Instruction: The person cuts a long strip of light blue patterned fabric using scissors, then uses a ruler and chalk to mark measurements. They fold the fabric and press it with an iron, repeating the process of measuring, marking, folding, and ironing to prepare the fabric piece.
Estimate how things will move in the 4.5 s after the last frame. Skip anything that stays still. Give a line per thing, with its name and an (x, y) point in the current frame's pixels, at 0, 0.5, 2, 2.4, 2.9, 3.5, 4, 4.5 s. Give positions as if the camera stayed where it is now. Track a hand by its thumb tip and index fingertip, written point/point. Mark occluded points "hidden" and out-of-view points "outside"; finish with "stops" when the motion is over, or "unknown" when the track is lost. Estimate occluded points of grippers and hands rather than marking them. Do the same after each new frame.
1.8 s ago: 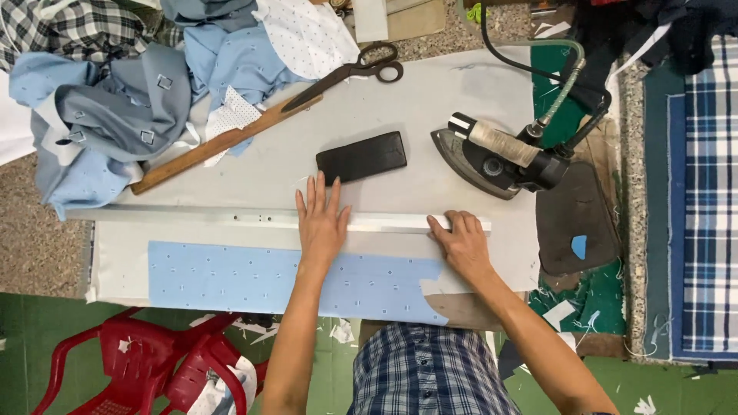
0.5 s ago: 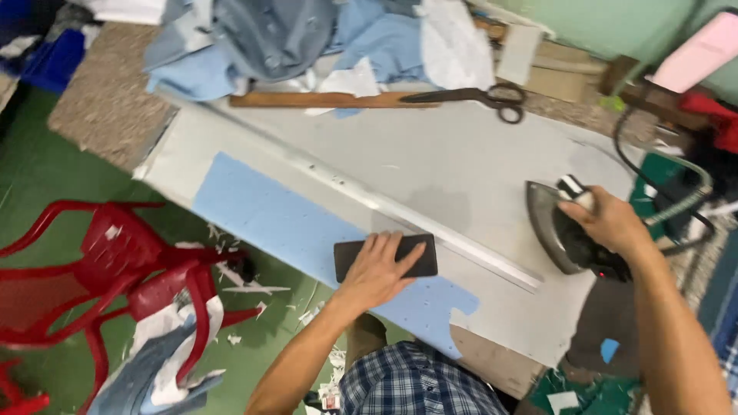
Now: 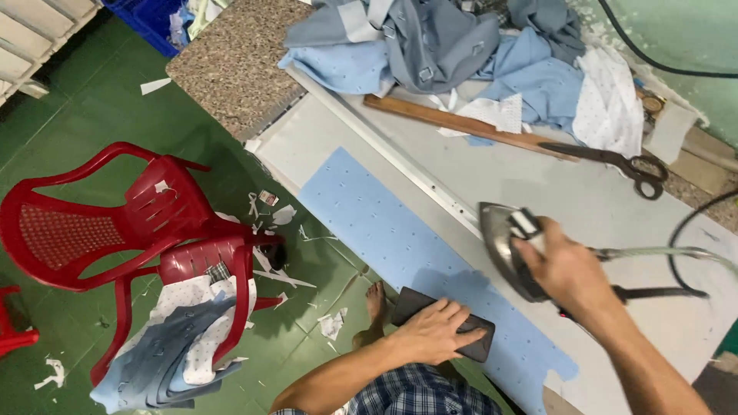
steam iron: (521, 251) (340, 172) (736, 335) (692, 293) (699, 299) stops
black rectangular block: (443, 324) (239, 265) (577, 239) (582, 232) stops
wooden ruler: (467, 124) (467, 124) (467, 124) (467, 124) (457, 124) (475, 121) (506, 227) (553, 383)
left hand: (460, 358)/(484, 328) (214, 253)/(247, 235) (571, 256)/(594, 236) (531, 192)/(536, 183) (470, 129)/(486, 120) (490, 132)/(510, 108) (509, 241)/(520, 211) (574, 389)/(567, 356)
right hand: (524, 240)/(537, 224) (313, 156)/(336, 153) outside (675, 317)/(723, 290) (534, 245)/(562, 230) (528, 245)/(553, 235) outside outside

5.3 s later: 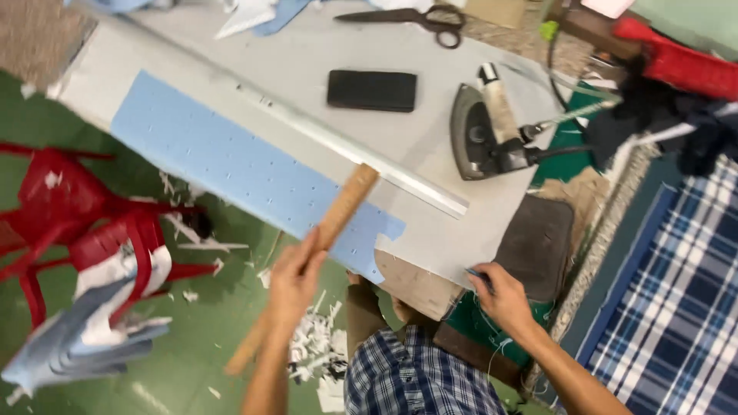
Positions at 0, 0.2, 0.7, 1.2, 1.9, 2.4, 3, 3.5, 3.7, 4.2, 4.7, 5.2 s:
wooden ruler: (302, 267) (310, 300) (315, 302) (324, 304) (323, 305) (322, 305) (320, 307) (320, 308) (320, 308) (318, 311) (190, 282) (33, 162)
blue tailor's chalk: (474, 272) (431, 256) (412, 275) (418, 228) (407, 227) (410, 225) (390, 231) (389, 232) (389, 232) (423, 239) (366, 204) (172, 98)
left hand: (322, 255)/(316, 232) (332, 279)/(323, 260) (348, 283)/(341, 262) (356, 281)/(353, 265) (358, 283)/(354, 266) (356, 283)/(354, 267) (356, 284)/(354, 267) (358, 284)/(356, 270) (357, 284)/(356, 270) (356, 285)/(353, 268) (227, 247)/(214, 232) (92, 138)/(83, 123)
right hand: (471, 279)/(474, 272) (424, 262)/(427, 257) (416, 280)/(413, 279) (421, 233)/(420, 226) (412, 231)/(409, 223) (415, 229)/(413, 222) (398, 233)/(394, 229) (399, 234)/(393, 230) (399, 235)/(393, 231) (432, 246)/(428, 242) (374, 206)/(370, 200) (175, 102)/(182, 103)

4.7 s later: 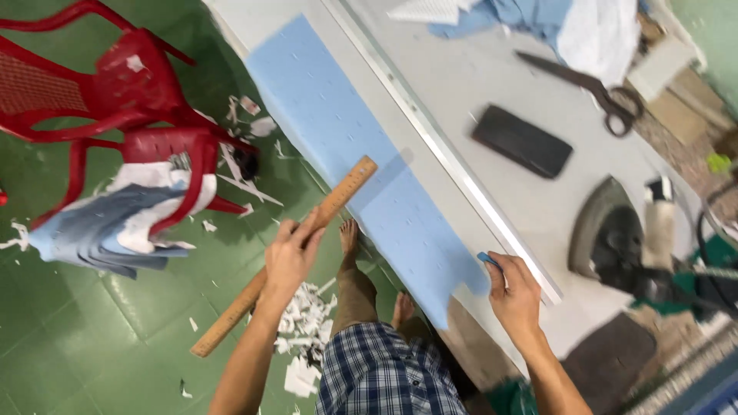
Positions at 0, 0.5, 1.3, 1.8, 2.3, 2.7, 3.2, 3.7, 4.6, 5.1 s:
wooden ruler: (284, 256) (182, 75) (193, 62) (196, 64) (200, 72) (199, 69) (279, 22) (494, 54) stops
blue tailor's chalk: (485, 258) (335, 68) (309, 36) (302, 28) (296, 23) (302, 33) (430, 184) (494, 301) (531, 290) (530, 294)
long aluminum straightedge: (415, 113) (415, 113) (415, 113) (415, 113) (415, 113) (415, 113) (415, 113) (415, 113) (425, 131) (404, 146)
left hand: (322, 232)/(318, 213) (235, 65)/(234, 48) (245, 61)/(251, 46) (245, 62)/(252, 47) (249, 67)/(256, 54) (249, 66)/(256, 51) (328, 36)/(337, 26) (435, 108)/(450, 94) (411, 123)/(427, 116) (386, 143)/(409, 141)
right hand: (489, 263)/(488, 255) (333, 70)/(337, 72) (307, 34)/(312, 41) (301, 30)/(304, 27) (299, 27)/(299, 22) (305, 44)/(301, 37) (426, 194)/(426, 184) (473, 305)/(493, 299) (507, 291)/(527, 287) (491, 301)/(529, 293)

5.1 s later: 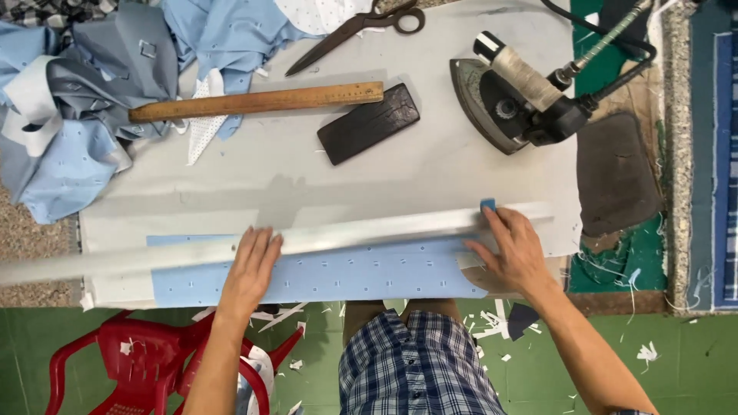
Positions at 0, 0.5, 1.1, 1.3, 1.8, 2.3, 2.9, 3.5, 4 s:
blue tailor's chalk: (488, 205) (515, 265) (506, 253) (505, 254) (502, 253) (498, 253) (496, 253) (503, 248) (492, 258)
long aluminum straightedge: (283, 243) (305, 280) (294, 266) (293, 262) (298, 260) (292, 259) (295, 257) (298, 256) (286, 262)
left hand: (271, 254)/(281, 235) (292, 285)/(295, 276) (286, 271)/(290, 259) (286, 268)/(291, 256) (283, 274)/(271, 251) (221, 267)/(180, 260) (227, 265)/(182, 258) stops
right hand: (472, 240)/(485, 209) (480, 288)/(513, 269) (478, 271)/(503, 257) (476, 272)/(502, 257) (471, 272)/(497, 256) (470, 272)/(496, 250) (472, 271)/(495, 253) (475, 266)/(492, 256) (463, 274)/(490, 265)

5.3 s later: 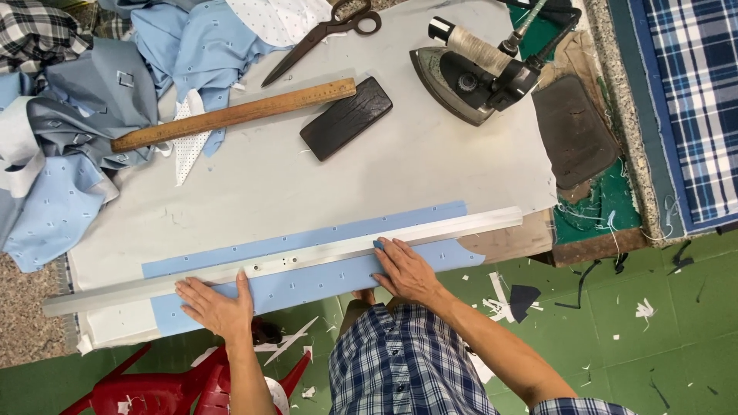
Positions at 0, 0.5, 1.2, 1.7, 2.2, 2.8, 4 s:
blue tailor's chalk: (378, 244) (381, 243) (381, 244) (342, 257) (330, 256) (407, 227) (406, 228)
right hand: (372, 276)/(376, 248) (373, 271)/(374, 247) (376, 273)/(378, 249) (342, 288)/(336, 263) (330, 287)/(324, 261) (395, 263)/(401, 229) (395, 262)/(404, 231)

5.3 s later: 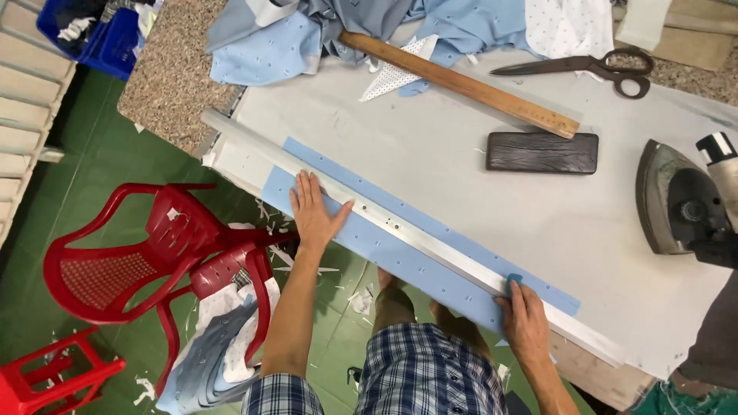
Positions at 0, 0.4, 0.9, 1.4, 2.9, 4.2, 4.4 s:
blue tailor's chalk: (514, 280) (491, 257) (318, 158) (294, 151) (417, 192) (289, 143) (288, 144)
long aluminum straightedge: (398, 227) (396, 227) (364, 214) (343, 203) (391, 224) (379, 222) (384, 223)
right hand: (499, 298)/(514, 282) (483, 276)/(490, 260) (318, 162)/(314, 153) (295, 154)/(294, 150) (418, 202)/(416, 192) (292, 145)/(291, 139) (293, 147)/(291, 144)

